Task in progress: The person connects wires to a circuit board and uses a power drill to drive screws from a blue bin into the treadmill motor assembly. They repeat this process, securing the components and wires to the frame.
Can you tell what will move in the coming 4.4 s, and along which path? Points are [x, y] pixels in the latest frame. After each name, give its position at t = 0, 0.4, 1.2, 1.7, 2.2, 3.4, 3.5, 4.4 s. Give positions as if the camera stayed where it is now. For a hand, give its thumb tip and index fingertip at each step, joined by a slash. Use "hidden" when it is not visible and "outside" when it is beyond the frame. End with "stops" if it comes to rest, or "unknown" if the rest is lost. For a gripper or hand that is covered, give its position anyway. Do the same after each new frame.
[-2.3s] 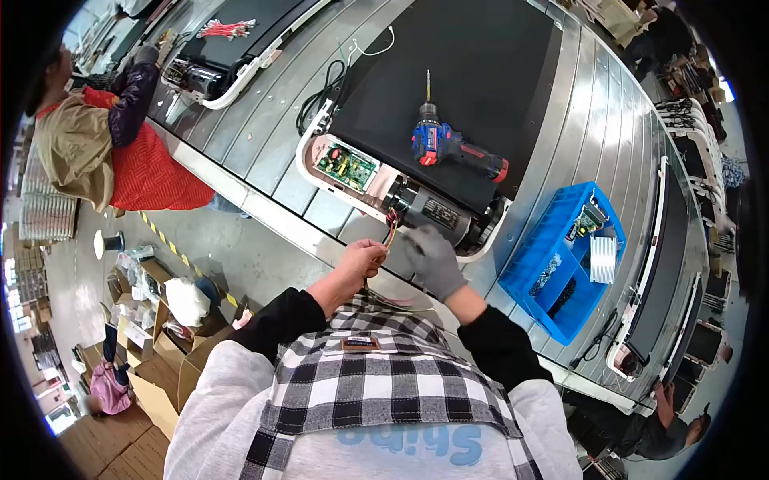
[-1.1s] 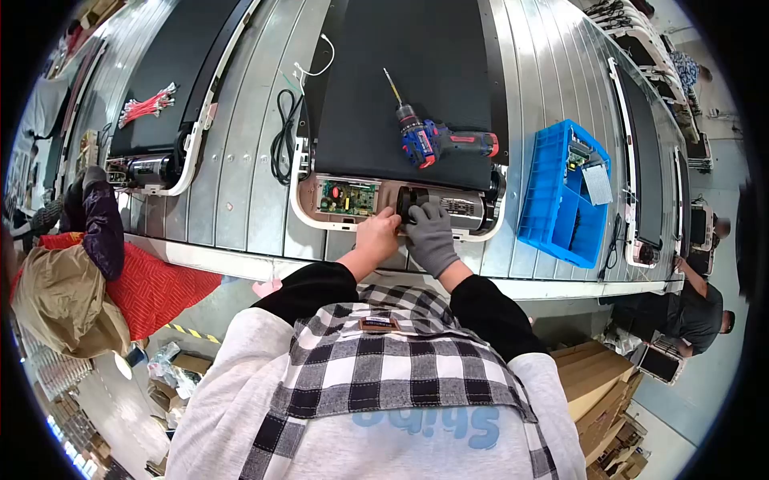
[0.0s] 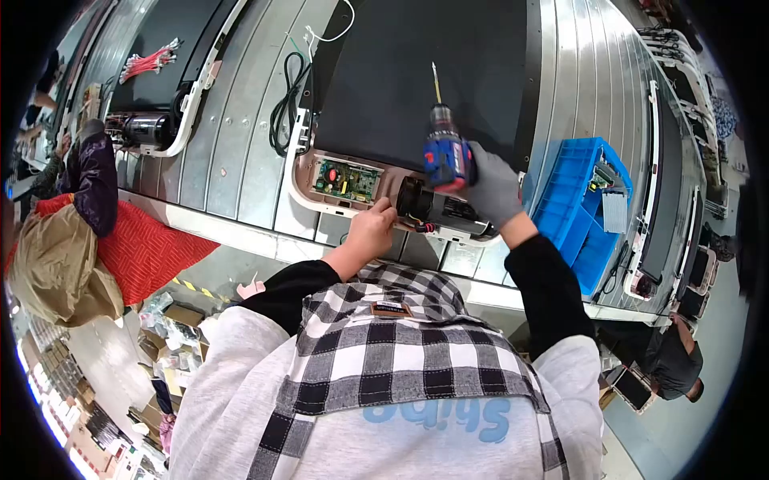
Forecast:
blue and red cordless drill: [448, 160] [461, 296] [442, 279] [418, 287] [413, 285] [431, 275] [466, 296] [600, 288]
bundle of colored motor wires: [406, 224] [412, 223] [413, 226] [410, 232] [410, 234] [399, 219] [376, 218] [325, 213]
left hand: [389, 223]/[391, 221] [389, 223]/[389, 222] [388, 224]/[389, 222] [387, 222]/[392, 220] [384, 225]/[389, 221] [387, 222]/[390, 217] [363, 232]/[357, 227] [541, 228]/[550, 219]
right hand: [455, 183]/[468, 145] [452, 336]/[460, 315] [435, 318]/[448, 297] [437, 322]/[451, 288] [435, 318]/[451, 285] [468, 302]/[468, 276] [494, 332]/[496, 305] [594, 301]/[591, 299]

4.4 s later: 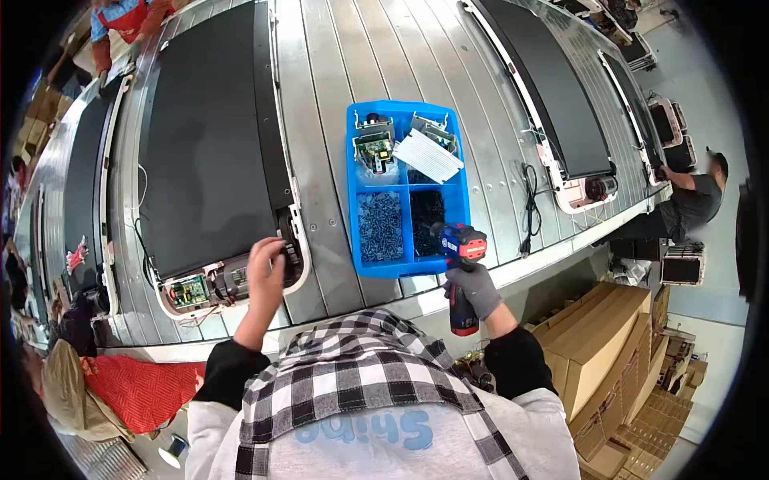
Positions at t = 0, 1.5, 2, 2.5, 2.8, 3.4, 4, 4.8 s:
blue and red cordless drill: [461, 252] [356, 340] [238, 387] [214, 398] [220, 373] [225, 320] [214, 324] [190, 324]
left hand: [280, 257]/[282, 244] [233, 297]/[238, 293] [148, 327]/[153, 333] [152, 320]/[158, 324] [148, 309]/[153, 316] [182, 293]/[170, 287] stops
right hand: [449, 274]/[449, 272] [354, 384]/[340, 346] [245, 421]/[233, 390] [222, 413]/[202, 398] [225, 394]/[215, 381] [228, 355]/[230, 338] [210, 352]/[225, 333] [191, 336]/[201, 314]

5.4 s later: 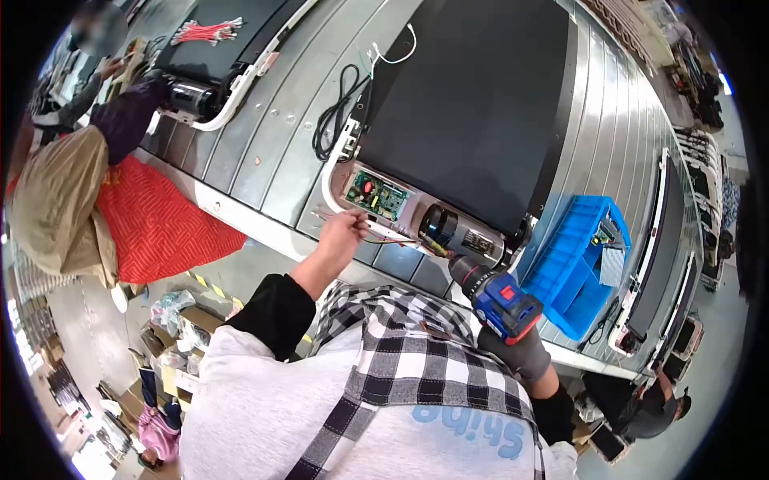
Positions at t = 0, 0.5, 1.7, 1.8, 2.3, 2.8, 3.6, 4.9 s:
blue and red cordless drill: [501, 301] [515, 345] [428, 224] [414, 202] [380, 172] [398, 180] [493, 313] [451, 222]
left hand: [354, 213]/[363, 210] [360, 290]/[372, 284] [368, 191]/[363, 184] [366, 193]/[361, 184] [363, 195]/[359, 185] [332, 203]/[340, 196] [365, 214]/[371, 221] [359, 214]/[370, 212]
right hand: [487, 332]/[482, 311] [493, 380]/[491, 357] [420, 270]/[416, 232] [406, 245]/[409, 229] [374, 204]/[392, 205] [403, 222]/[404, 213] [463, 353]/[464, 312] [450, 261]/[450, 243]

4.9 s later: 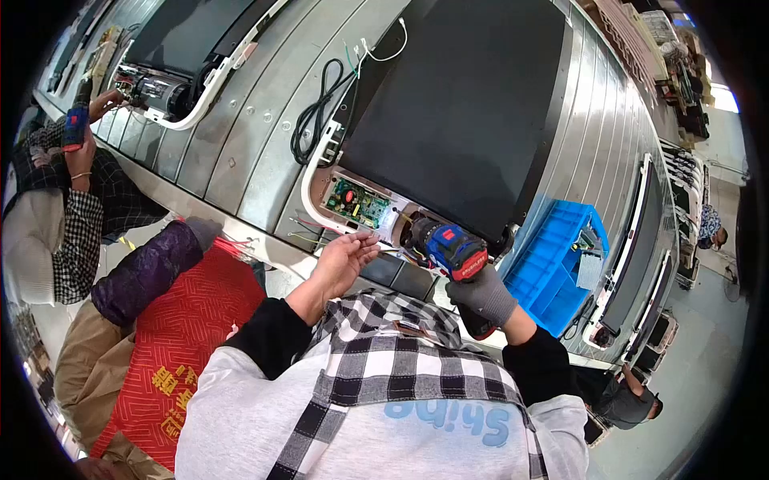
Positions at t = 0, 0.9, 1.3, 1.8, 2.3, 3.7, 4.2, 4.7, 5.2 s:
blue and red cordless drill: [452, 251] [425, 222] [447, 252] [499, 331] [442, 310] [516, 316] [554, 413] [586, 385] [613, 321]
blue divided parts bin: [556, 266] [556, 266] [556, 266] [556, 266] [556, 266] [556, 266] [579, 249] [576, 269] [566, 282]
left hand: [358, 237]/[368, 233] [339, 220]/[345, 217] [335, 236]/[342, 237] [366, 282]/[383, 284] [315, 275]/[341, 278] [400, 268]/[405, 265] [553, 252]/[557, 236] [552, 297]/[559, 276] [556, 329]/[558, 307]
right hand: [450, 290]/[450, 270] [425, 254]/[432, 245] [449, 294]/[441, 270] [479, 365]/[476, 342] [438, 342]/[422, 313] [506, 339]/[512, 313] [545, 416]/[558, 405] [578, 389]/[582, 385] [608, 331]/[605, 331]

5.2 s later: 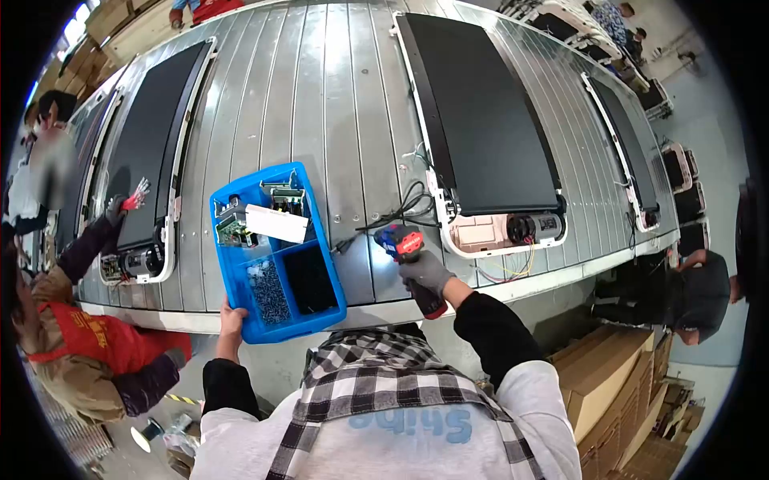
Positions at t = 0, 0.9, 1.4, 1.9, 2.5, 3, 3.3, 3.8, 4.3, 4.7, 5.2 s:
blue and red cordless drill: [404, 247] [553, 236] [553, 267] [549, 275] [580, 279] [592, 272] [576, 249] [377, 247] [396, 228] [431, 220] [523, 234]
blue divided parts bin: [278, 252] [347, 217] [357, 212] stops
green circuit board on metal plate: [276, 223] [276, 223] [378, 184] [365, 211] [395, 209] [481, 235] stops
left hand: [246, 314]/[241, 288] [327, 271]/[315, 247] [374, 190]/[377, 169] [371, 236]/[374, 226] [395, 216]/[392, 207] [484, 236]/[482, 228] [477, 252]/[475, 236] [362, 282]/[356, 291] [348, 262]/[350, 260] [351, 256]/[347, 248] [396, 252]/[396, 246]
right hand: [401, 269]/[403, 272] [549, 260]/[535, 248] [543, 290]/[533, 276] [535, 298]/[528, 285] [567, 297]/[562, 284] [582, 289]/[576, 274] [568, 273]/[560, 260] [386, 272]/[390, 274] [410, 255]/[408, 254] [445, 249]/[445, 251] [531, 273]/[509, 249]

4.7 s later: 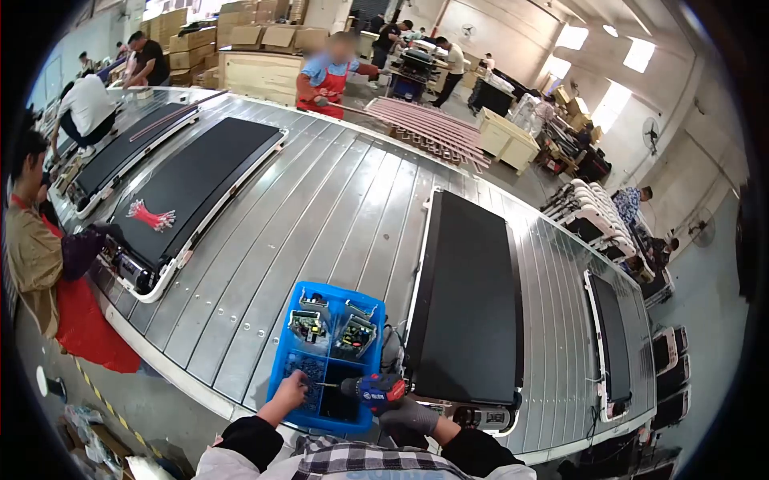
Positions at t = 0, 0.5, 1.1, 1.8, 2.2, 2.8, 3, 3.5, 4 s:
blue and red cordless drill: [380, 391] [453, 426] [469, 436] [479, 423] [471, 414] [453, 346] stops
bundle of colored motor wires: [438, 450] [438, 450] [438, 450] [438, 450] [438, 450] [438, 450] [438, 450] [446, 458] [468, 442]
left hand: [305, 389]/[305, 381] [340, 404]/[342, 400] [365, 417]/[371, 422] [376, 411]/[380, 416] [367, 386]/[372, 387] [292, 368]/[291, 362] [296, 359]/[294, 358] [425, 413]/[425, 413] [461, 443]/[460, 441]
right hand: [382, 417]/[381, 419] [448, 457]/[436, 434] [466, 466]/[456, 440] [478, 452]/[466, 427] [472, 427]/[466, 410] [463, 366]/[470, 344] [465, 406]/[478, 386] [466, 428]/[467, 429] [479, 446]/[476, 453]

